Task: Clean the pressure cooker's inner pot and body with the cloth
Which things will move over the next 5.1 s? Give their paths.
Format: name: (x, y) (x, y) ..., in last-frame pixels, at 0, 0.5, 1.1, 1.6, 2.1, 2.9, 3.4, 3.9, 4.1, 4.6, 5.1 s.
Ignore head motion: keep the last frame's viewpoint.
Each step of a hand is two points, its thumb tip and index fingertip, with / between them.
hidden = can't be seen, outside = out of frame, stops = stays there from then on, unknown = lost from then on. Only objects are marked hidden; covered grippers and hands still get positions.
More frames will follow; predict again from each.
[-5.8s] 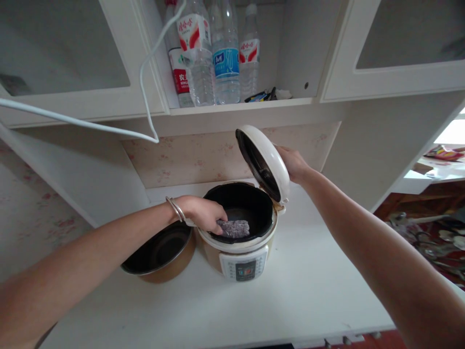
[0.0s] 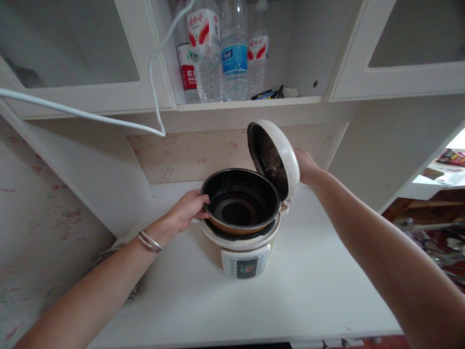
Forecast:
white and brown pressure cooker lid: hidden hidden (250, 177) (238, 203) (239, 204) (239, 203) (242, 202) (235, 207) (236, 208) (240, 207) (236, 208)
left hand: (211, 203)/(214, 200) (205, 205)/(207, 202) (195, 195)/(201, 195) (195, 197)/(200, 196) (197, 196)/(205, 196) (201, 194)/(203, 188) (196, 196)/(200, 192) (192, 196)/(199, 194) (195, 194)/(201, 192) (200, 193)/(204, 189) (199, 194)/(203, 191)

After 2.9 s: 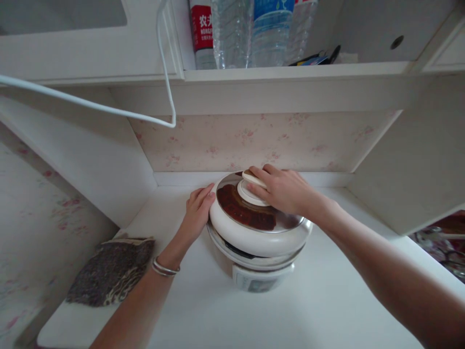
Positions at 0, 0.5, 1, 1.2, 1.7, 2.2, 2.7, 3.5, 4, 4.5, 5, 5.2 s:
black and copper inner pot: hidden hidden hidden hidden hidden hidden hidden (238, 244) (247, 240) (254, 241) (216, 282) (216, 282)
white and brown pressure cooker lid: (259, 211) (262, 210) (254, 217) (255, 217) (259, 216) (254, 216) (255, 212) (267, 193) (276, 182) (294, 165) (271, 187) (261, 203)
left hand: (210, 193)/(213, 185) (205, 195)/(208, 189) (200, 195)/(207, 192) (203, 194)/(210, 190) (210, 193)/(214, 187) (208, 194)/(213, 190) (200, 194)/(210, 191) (211, 209)/(215, 202) (220, 223)/(221, 210) (215, 208)/(223, 197) (196, 205)/(202, 195) (194, 208)/(200, 203)
right hand: (250, 186)/(248, 172) (253, 183)/(250, 169) (242, 190)/(241, 174) (238, 188)/(243, 175) (241, 185)/(252, 179) (237, 184)/(249, 179) (238, 181)/(248, 178) (263, 155)/(267, 163) (280, 145)/(281, 154) (305, 133)/(306, 145) (269, 151)/(268, 152) (252, 167)/(252, 165)

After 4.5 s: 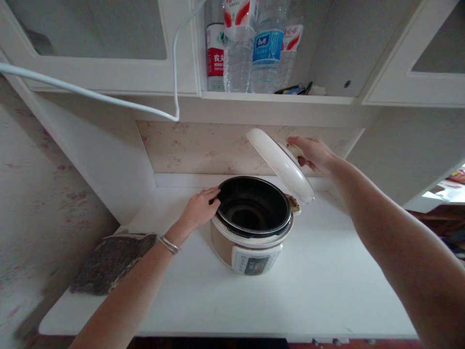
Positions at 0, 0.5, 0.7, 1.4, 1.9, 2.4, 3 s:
black and copper inner pot: (254, 207) (234, 218) (234, 218) hidden hidden hidden hidden
white and brown pressure cooker lid: (281, 165) (264, 181) (256, 193) (250, 205) stops
left hand: (218, 199)/(224, 191) (203, 195)/(207, 189) (200, 199)/(203, 197) (204, 202)/(206, 198) (204, 201)/(207, 198) (205, 199)/(206, 195) (206, 198)/(207, 195)
right hand: (289, 140)/(290, 150) (263, 153)/(262, 155) (250, 164)/(249, 164) (239, 187)/(234, 179) (253, 192)/(233, 185) (249, 197)/(238, 186) (238, 191)/(243, 181)

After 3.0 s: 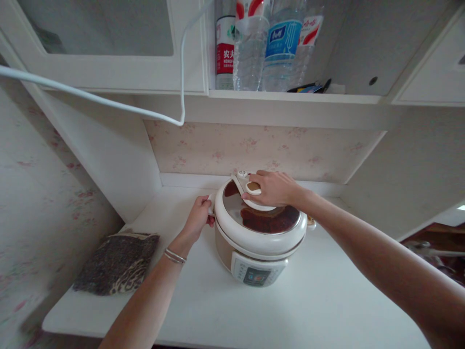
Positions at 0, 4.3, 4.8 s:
white and gold pressure cooker body: (256, 244) (259, 241) (255, 234)
right hand: (244, 197)/(250, 185) (271, 165)/(263, 162) unknown

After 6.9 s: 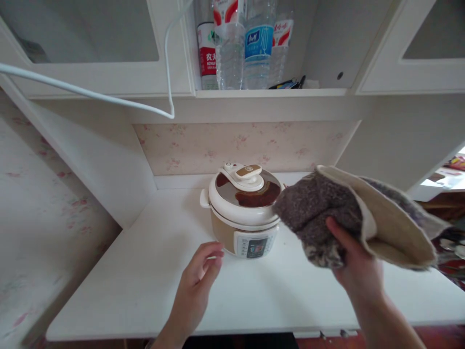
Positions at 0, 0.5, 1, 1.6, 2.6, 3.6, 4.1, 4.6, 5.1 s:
grey patterned cloth: (352, 215) (266, 199) (208, 189) (242, 156) (289, 217) (266, 275) (192, 258) (193, 214) (194, 181)
left hand: (219, 261)/(223, 250) (206, 221)/(203, 208) (203, 220)/(206, 212) (203, 215)/(201, 202) (213, 210)/(210, 198) (248, 294)/(236, 245) (188, 257)/(185, 253) unknown
right hand: (316, 230)/(319, 217) (267, 230)/(249, 210) (193, 204)/(191, 206) (252, 158)/(245, 155) (285, 244)/(288, 219) (267, 293)/(267, 270) (250, 296)/(234, 283) (290, 264)/(284, 265) (289, 274)/(285, 277)

